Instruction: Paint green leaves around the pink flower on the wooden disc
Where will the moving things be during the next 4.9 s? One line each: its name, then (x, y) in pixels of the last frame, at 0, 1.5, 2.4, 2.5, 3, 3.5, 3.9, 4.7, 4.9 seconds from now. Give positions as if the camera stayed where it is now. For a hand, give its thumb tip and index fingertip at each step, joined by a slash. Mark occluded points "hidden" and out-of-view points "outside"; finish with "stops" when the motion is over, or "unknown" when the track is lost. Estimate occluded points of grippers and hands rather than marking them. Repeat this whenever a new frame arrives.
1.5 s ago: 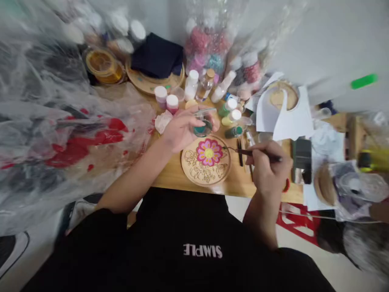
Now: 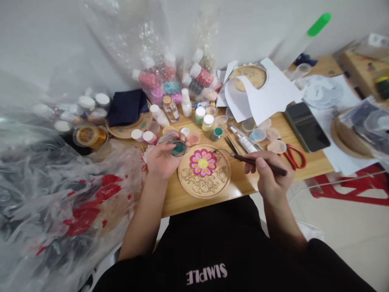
small clear cup of green paint: (176, 147) (193, 160) (205, 159) (205, 159) (205, 157) stops
dark-handled palette knife: (253, 161) (257, 174) (263, 177) (258, 177) (252, 175) (251, 175) (251, 174) (253, 172) (255, 173)
left hand: (175, 145)/(176, 138) (195, 160)/(196, 155) (209, 157)/(211, 153) (209, 159)/(212, 154) (206, 159)/(210, 152) stops
right hand: (256, 160)/(246, 157) (268, 169)/(252, 168) (247, 174)/(248, 169) (243, 175)/(245, 170) (238, 172)/(240, 169) (237, 172)/(238, 168) (238, 171)/(238, 167) (241, 169)/(241, 166) (242, 171)/(243, 166)

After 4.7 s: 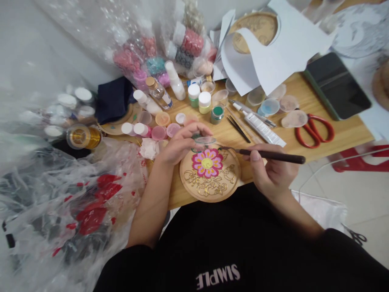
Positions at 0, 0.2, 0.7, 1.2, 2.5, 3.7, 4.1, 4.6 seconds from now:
dark-handled palette knife: (264, 154) (267, 156) (266, 156) (262, 160) (263, 161) (235, 159) (237, 153) (238, 151)
left hand: (204, 146)/(208, 135) (204, 146)/(208, 135) (204, 146)/(208, 135) (205, 145)/(208, 135) (204, 145)/(209, 135) (195, 135)/(204, 125) (198, 138)/(205, 126) (198, 138)/(205, 125)
right hand: (249, 153)/(248, 149) (251, 155)/(252, 148) (251, 155)/(249, 151) (248, 159)/(247, 154) (248, 159)/(245, 156) (222, 157)/(215, 152) (221, 153)/(218, 146) (221, 151)/(221, 143)

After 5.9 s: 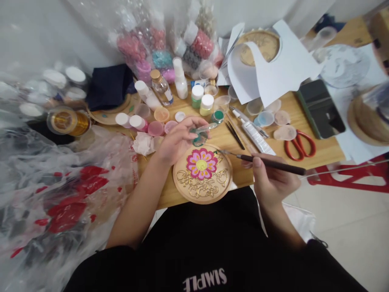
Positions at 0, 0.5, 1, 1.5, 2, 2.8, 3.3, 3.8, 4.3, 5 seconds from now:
dark-handled palette knife: (263, 161) (256, 166) (255, 168) (255, 167) (254, 170) (252, 172) stops
right hand: (250, 159)/(253, 156) (242, 164)/(245, 158) (241, 166)/(244, 159) (242, 164)/(243, 159) (241, 166)/(241, 162) (239, 169)/(238, 165) (240, 168)/(239, 164) (239, 169)/(237, 165) stops

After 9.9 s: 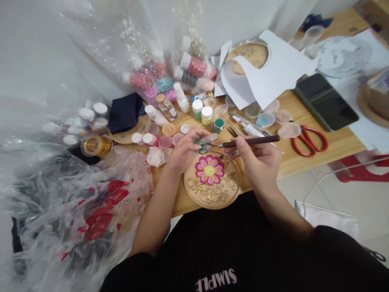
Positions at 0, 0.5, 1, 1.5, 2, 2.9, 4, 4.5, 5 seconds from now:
dark-handled palette knife: (244, 142) (264, 146) (264, 160) (262, 164) (263, 164) (262, 167) (262, 169) stops
right hand: (236, 139)/(232, 141) (259, 140)/(253, 143) (256, 159)/(256, 156) (252, 164)/(251, 158) (253, 164)/(252, 158) (251, 167)/(250, 160) (251, 167)/(249, 163) (249, 169)/(247, 165) (249, 170)/(247, 165)

